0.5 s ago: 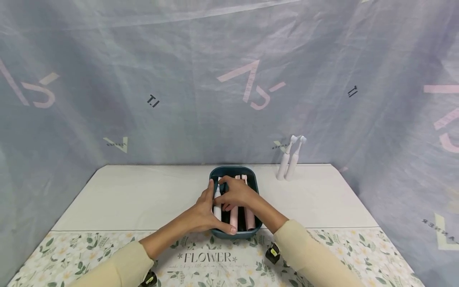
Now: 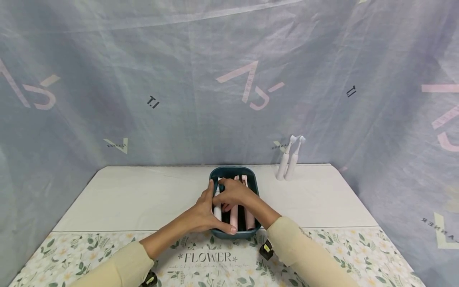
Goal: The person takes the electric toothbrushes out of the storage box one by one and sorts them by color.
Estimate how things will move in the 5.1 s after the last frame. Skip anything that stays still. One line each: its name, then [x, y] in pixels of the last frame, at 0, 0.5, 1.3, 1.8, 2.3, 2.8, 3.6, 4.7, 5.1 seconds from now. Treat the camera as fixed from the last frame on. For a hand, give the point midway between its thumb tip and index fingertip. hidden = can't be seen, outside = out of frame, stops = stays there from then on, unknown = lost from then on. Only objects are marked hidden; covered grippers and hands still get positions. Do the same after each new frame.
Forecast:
white electric toothbrush: [217, 202] [217, 201] [220, 197] [221, 195] [223, 195] [225, 192] [235, 181] [251, 176] [260, 172]
right hand: [215, 192] [215, 192] [219, 185] [221, 181] [224, 180] [226, 178] [241, 168] [259, 165] [268, 162]

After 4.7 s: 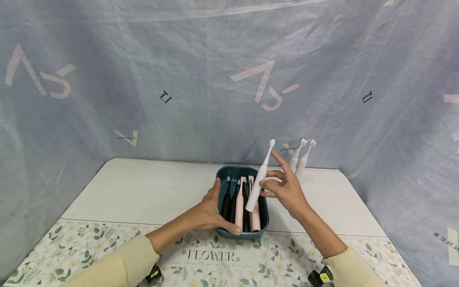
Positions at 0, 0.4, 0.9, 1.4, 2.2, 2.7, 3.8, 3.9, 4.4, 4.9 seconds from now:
white electric toothbrush: [260, 177] [270, 174] [279, 170] [288, 167] [298, 165] stops
right hand: [268, 166] [278, 164] [288, 164] [297, 160] [306, 158] [305, 161] [304, 164] [303, 164] [301, 166] [299, 171]

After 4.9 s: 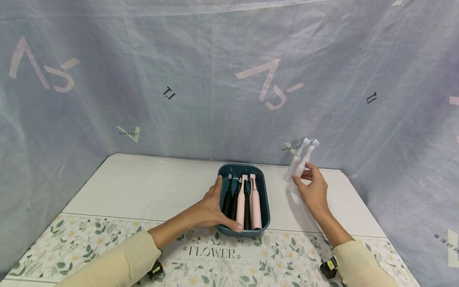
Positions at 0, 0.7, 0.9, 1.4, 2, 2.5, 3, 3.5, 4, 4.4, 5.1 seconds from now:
right hand: [301, 170] [301, 172] [302, 173] [299, 181] [276, 184] [260, 182] [248, 185] [240, 187] [238, 189] [239, 191] [236, 184]

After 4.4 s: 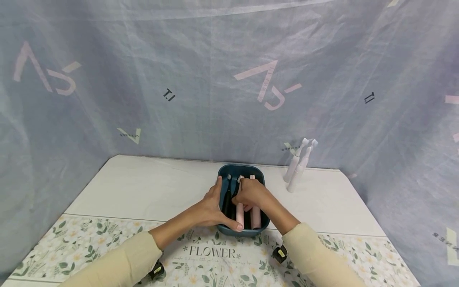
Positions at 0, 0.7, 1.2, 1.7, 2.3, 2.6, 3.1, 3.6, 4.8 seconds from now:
pink electric toothbrush: [240, 203] [238, 200] [241, 196] [248, 187] [266, 177] [275, 174] [287, 171] [301, 168] [327, 164]
right hand: [238, 191] [236, 184] [241, 177] [251, 170] [274, 165] [284, 164] [296, 162] [311, 160] [336, 156]

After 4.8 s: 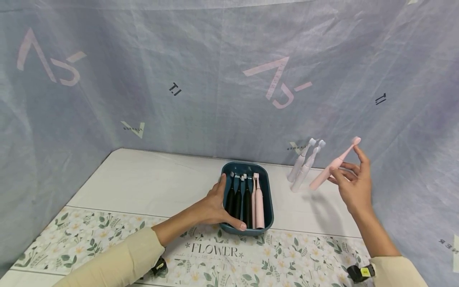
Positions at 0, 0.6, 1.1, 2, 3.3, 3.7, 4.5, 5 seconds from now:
right hand: [344, 158] [342, 157] [340, 157] [340, 162] [334, 173] [327, 178] [301, 188] [286, 189]

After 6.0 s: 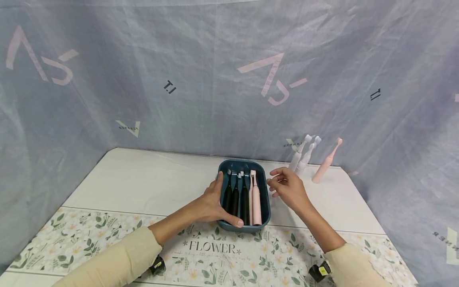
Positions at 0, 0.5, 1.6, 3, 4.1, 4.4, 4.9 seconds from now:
right hand: [270, 178] [260, 177] [247, 185] [247, 194] [249, 184] [249, 181] [251, 179]

